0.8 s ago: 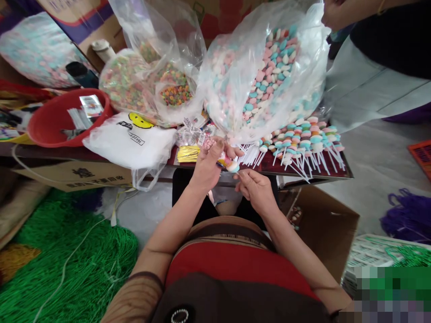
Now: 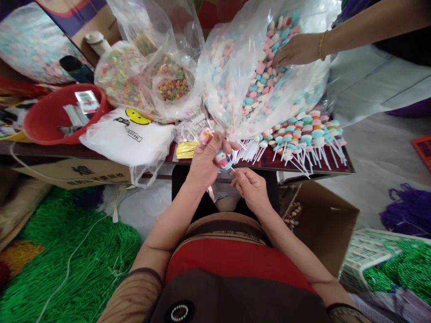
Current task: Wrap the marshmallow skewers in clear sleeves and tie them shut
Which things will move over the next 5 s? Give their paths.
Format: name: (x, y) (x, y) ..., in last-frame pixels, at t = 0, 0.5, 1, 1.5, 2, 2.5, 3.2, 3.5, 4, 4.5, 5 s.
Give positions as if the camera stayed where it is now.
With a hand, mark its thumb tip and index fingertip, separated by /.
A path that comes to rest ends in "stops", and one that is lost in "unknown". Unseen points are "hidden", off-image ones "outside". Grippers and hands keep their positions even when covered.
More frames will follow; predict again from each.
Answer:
pastel marshmallow skewer: (218, 154) (212, 136) (215, 142) (220, 140) (234, 134) (236, 138) (238, 140) (238, 141) (240, 141) (245, 144) (248, 144)
clear printed sleeve: (209, 142) (209, 131) (212, 138) (217, 137) (233, 127) (237, 133) (238, 137) (239, 138) (241, 138) (247, 142) (250, 142)
left hand: (217, 132)/(222, 140) (229, 146)/(234, 153) (215, 133)/(223, 132) (234, 149)/(238, 149) (243, 156)/(242, 153) (244, 157)/(239, 162) (234, 167)/(240, 160) (235, 166)/(242, 159) (234, 165)/(239, 161) (234, 161)/(236, 158) (233, 156)/(236, 156)
right hand: (236, 170)/(229, 175) (233, 170)/(227, 175) (237, 171)/(231, 166) (236, 167)/(230, 165) (238, 167)/(234, 158) (243, 159)/(235, 161) (238, 162)/(234, 159) (239, 161)/(236, 160) (239, 161)/(235, 160) (237, 164)/(233, 165) (239, 162)/(235, 160)

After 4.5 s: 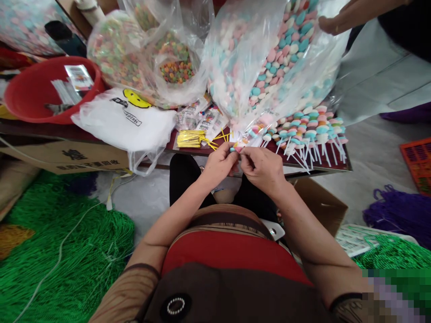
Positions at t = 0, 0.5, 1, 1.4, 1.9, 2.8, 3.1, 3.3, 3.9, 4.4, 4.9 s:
pastel marshmallow skewer: (252, 135) (255, 134) (257, 138) (240, 124) (234, 114) (238, 119) (235, 119) (223, 137) (229, 150) (226, 150) (223, 151)
clear printed sleeve: (254, 132) (257, 132) (258, 137) (241, 122) (234, 111) (237, 115) (234, 116) (221, 134) (228, 149) (226, 149) (222, 150)
left hand: (238, 152)/(241, 149) (239, 146)/(241, 146) (242, 145)/(241, 141) (229, 136)/(227, 136) (224, 144)/(226, 144) (246, 136)/(251, 141) (243, 139)/(248, 144) (213, 109)/(223, 111) (226, 118)/(223, 129) (225, 118)/(221, 126) (220, 122)/(219, 127)
right hand: (242, 154)/(237, 156) (244, 153)/(239, 151) (241, 161)/(237, 163) (229, 160)/(226, 159) (231, 153)/(231, 153) (238, 157)/(236, 167) (238, 156)/(235, 165) (239, 161)/(232, 163) (238, 163)/(231, 159) (235, 160)/(225, 160) (231, 161)/(224, 159)

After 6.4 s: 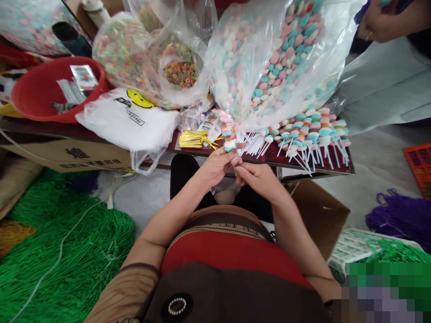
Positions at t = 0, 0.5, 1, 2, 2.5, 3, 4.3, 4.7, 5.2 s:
pastel marshmallow skewer: (228, 134) (265, 148) (266, 149) (201, 127) (221, 127) (225, 126) (239, 126) (232, 165) (219, 136)
clear printed sleeve: (228, 131) (267, 147) (268, 147) (201, 124) (222, 124) (225, 122) (241, 122) (233, 169) (218, 130)
gold twist tie: hidden hidden hidden (227, 131) (222, 142) (221, 143) (230, 147) (228, 151) (224, 157)
left hand: (243, 149)/(244, 148) (259, 167)/(248, 173) (257, 166)/(249, 174) (207, 135)/(208, 145) (223, 142)/(219, 149) (224, 139)/(221, 149) (228, 140)/(231, 141) (224, 143)/(239, 157) (194, 120)/(224, 150)
right hand: (236, 163)/(239, 175) (256, 148)/(253, 147) (258, 152)/(258, 151) (231, 130)/(226, 130) (226, 143)/(225, 147) (227, 144)/(225, 148) (232, 141)/(233, 148) (231, 139)/(236, 146) (229, 149)/(228, 156)

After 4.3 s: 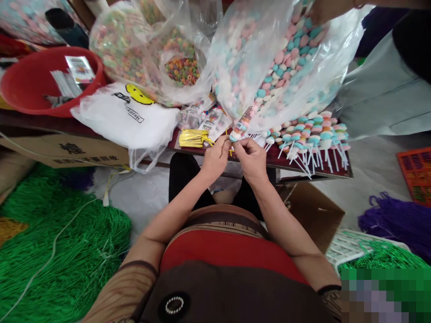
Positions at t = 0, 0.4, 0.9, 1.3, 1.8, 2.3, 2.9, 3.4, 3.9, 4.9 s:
pastel marshmallow skewer: (242, 127) (234, 167) (221, 136) (222, 137) (265, 201) (313, 217) hidden hidden hidden hidden
clear printed sleeve: (244, 123) (234, 171) (221, 131) (221, 133) (266, 208) (312, 221) hidden hidden hidden hidden
gold twist tie: (232, 147) (229, 151) (226, 158) (226, 149) (266, 180) (317, 206) hidden hidden hidden hidden
left hand: (229, 140)/(233, 141) (228, 144)/(241, 159) (197, 119)/(226, 151) (229, 143)/(220, 173) (261, 196)/(270, 203) (220, 145)/(224, 146) (214, 117)/(209, 118) (213, 114)/(210, 113) unknown
right hand: (234, 142)/(235, 149) (234, 140)/(238, 146) (232, 150)/(230, 158) (232, 147)/(231, 154) (269, 178)/(269, 182) (315, 206)/(319, 212) (288, 178)/(284, 174) (271, 182)/(265, 179) (266, 184)/(261, 180) (260, 140)/(262, 142)

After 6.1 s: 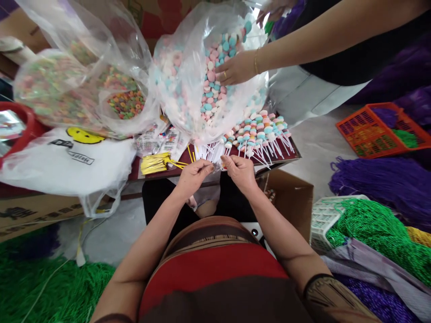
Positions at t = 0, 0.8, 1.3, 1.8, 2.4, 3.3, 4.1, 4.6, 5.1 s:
clear printed sleeve: (217, 165) (209, 155) (200, 155) (206, 161) (206, 170) (202, 162) (194, 154) (179, 144) (189, 157)
pastel marshmallow skewer: hidden hidden (244, 150) (235, 160) (228, 170) (220, 167) (206, 167) (192, 158) (193, 160)
left hand: (214, 167)/(212, 171) (199, 158)/(200, 161) (187, 158)/(191, 157) (193, 162)/(197, 161) (203, 170)/(205, 169) (204, 165)/(216, 156) (211, 158)/(213, 162) (185, 153)/(194, 145) (197, 163)/(207, 158)
right hand: (221, 155)/(231, 171) (282, 131)/(278, 134) (259, 161)/(258, 158) (255, 165)/(252, 165) (246, 171)/(245, 174) (236, 177)/(233, 180) (217, 179)/(212, 183) (211, 185)/(205, 186) (212, 182)/(207, 186)

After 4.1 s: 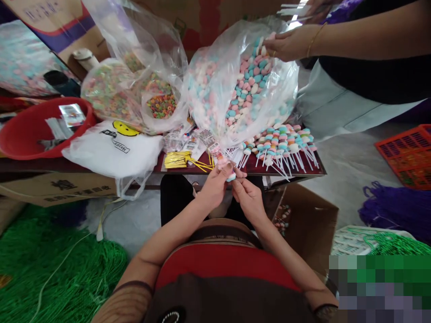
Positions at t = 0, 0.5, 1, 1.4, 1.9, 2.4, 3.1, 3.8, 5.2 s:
clear printed sleeve: (217, 154) (206, 143) (212, 157) (216, 155) (219, 153) (238, 163) (236, 168) (216, 145) (217, 151)
pastel marshmallow skewer: (226, 168) (214, 158) (215, 160) (217, 157) (220, 155) (237, 167) (235, 170) (217, 149) (217, 153)
left hand: (234, 160)/(233, 164) (211, 151)/(218, 146) (219, 163)/(227, 160) (231, 175)/(224, 183) (229, 171)/(231, 162) (236, 183)/(231, 191) (232, 178)/(229, 186) (219, 167)/(214, 179) (226, 172)/(224, 178)
right hand: (234, 181)/(228, 185) (227, 186)/(221, 186) (229, 183)/(223, 186) (231, 179)/(226, 185) (229, 181)/(224, 187) (259, 154)/(257, 138) (243, 147)/(233, 142) (221, 177)/(217, 179) (219, 179)/(220, 188)

